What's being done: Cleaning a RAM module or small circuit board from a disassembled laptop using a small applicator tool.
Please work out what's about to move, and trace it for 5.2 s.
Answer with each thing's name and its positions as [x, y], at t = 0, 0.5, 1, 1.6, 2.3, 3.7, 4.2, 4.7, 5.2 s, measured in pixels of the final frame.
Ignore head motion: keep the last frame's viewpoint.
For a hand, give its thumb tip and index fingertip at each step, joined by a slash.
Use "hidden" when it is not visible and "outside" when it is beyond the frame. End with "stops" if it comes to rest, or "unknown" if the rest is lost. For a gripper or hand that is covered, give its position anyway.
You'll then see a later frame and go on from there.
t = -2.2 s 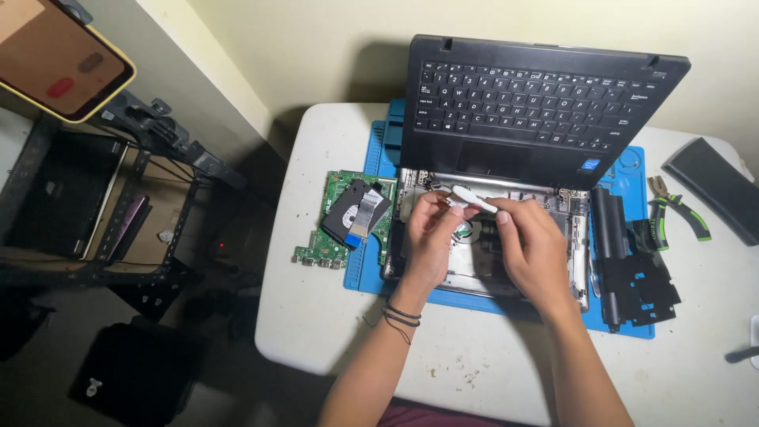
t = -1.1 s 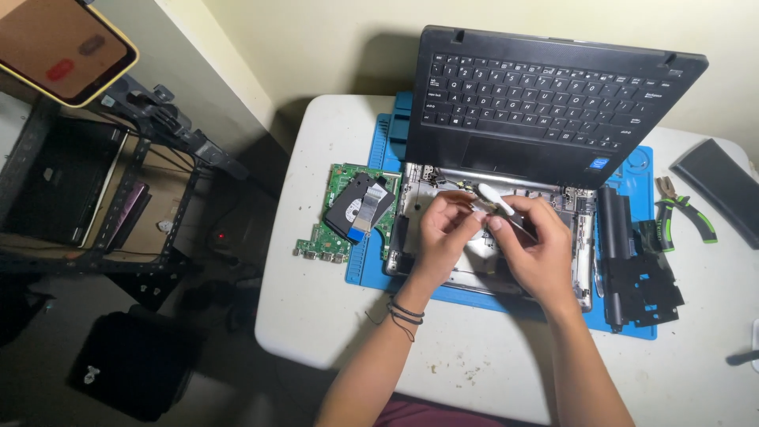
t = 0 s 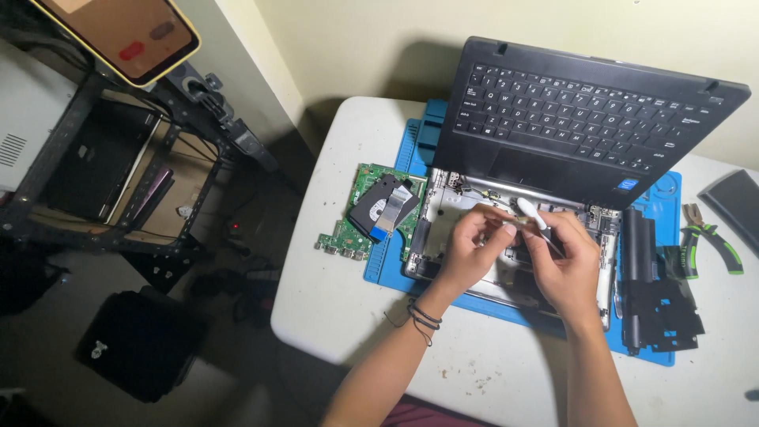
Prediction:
small brush with white head and dark handle: [540, 222] [512, 214] [517, 213] [523, 212] [518, 216] [520, 215] [539, 222] [527, 219] [529, 215]
small circuit board with white label: [516, 221] [483, 201] [486, 204] [485, 203] [479, 204] [478, 201] [519, 225] [488, 207] [486, 206]
left hand: [512, 228]/[510, 220] [481, 207]/[474, 193] [486, 211]/[478, 201] [483, 209]/[475, 208] [481, 208]/[472, 195] [482, 208]/[473, 201] [517, 236]/[506, 221] [495, 213]/[484, 205] [492, 212]/[481, 206]
right hand: [527, 230]/[529, 216] [527, 226]/[521, 212] [528, 225]/[522, 213] [534, 223]/[528, 212] [532, 226]/[526, 215] [534, 226]/[529, 214] [529, 227]/[529, 222] [539, 225]/[532, 218] [542, 223]/[533, 216]

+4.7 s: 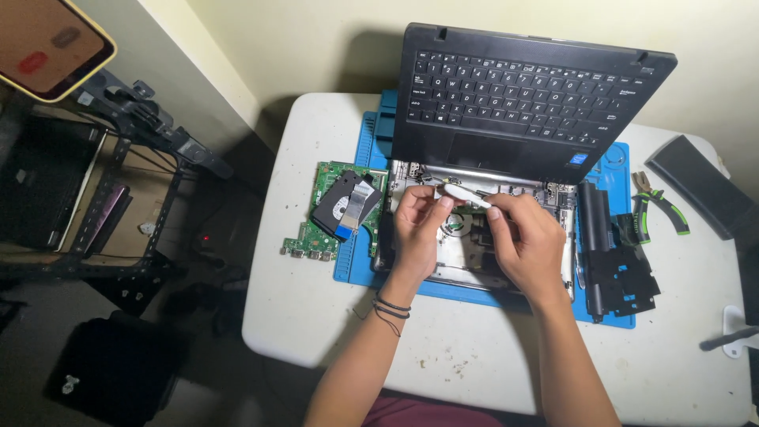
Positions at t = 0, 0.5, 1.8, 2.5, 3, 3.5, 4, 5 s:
small brush with white head and dark handle: [482, 203] [484, 199] [497, 202] [481, 205] [491, 196] [492, 197] [476, 200] [463, 191]
small circuit board with white label: [445, 195] [443, 193] [471, 214] [452, 196] [452, 196] [451, 197] [439, 189] [436, 193]
left hand: [451, 199]/[441, 192] [449, 199]/[438, 194] [472, 221]/[466, 215] [450, 202]/[451, 198] [452, 202]/[453, 197] [454, 202]/[451, 197] [448, 198]/[444, 190] [435, 196]/[432, 193]
right hand: [493, 207]/[486, 202] [495, 205]/[487, 199] [486, 209]/[485, 202] [496, 209]/[495, 204] [504, 204]/[502, 198] [508, 201]/[501, 196] [491, 207]/[486, 205] [479, 191]/[471, 187]

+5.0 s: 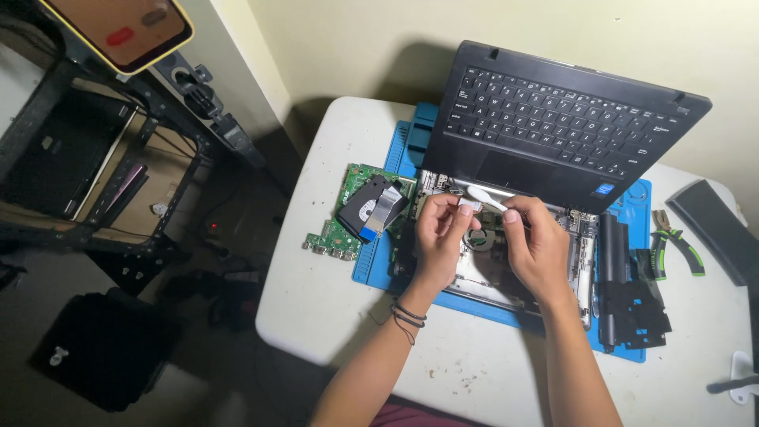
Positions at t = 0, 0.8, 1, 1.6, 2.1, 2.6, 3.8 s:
small brush with white head and dark handle: [497, 205] [507, 212] [517, 212] [519, 213] [518, 214] [499, 227] [489, 237]
small circuit board with white label: [470, 204] [467, 202] [470, 202] [465, 200] [468, 203] [470, 202] [494, 211]
left hand: [469, 207]/[465, 204] [470, 207]/[460, 201] [470, 209]/[462, 199] [469, 209]/[461, 199] [466, 208]/[461, 203] [463, 209]/[457, 208] [488, 218]/[505, 194]
right hand: [513, 207]/[505, 202] [520, 216]/[516, 213] [529, 217]/[524, 213] [527, 218]/[524, 213] [528, 220]/[526, 216] [513, 228]/[514, 227] [495, 235]/[497, 226]

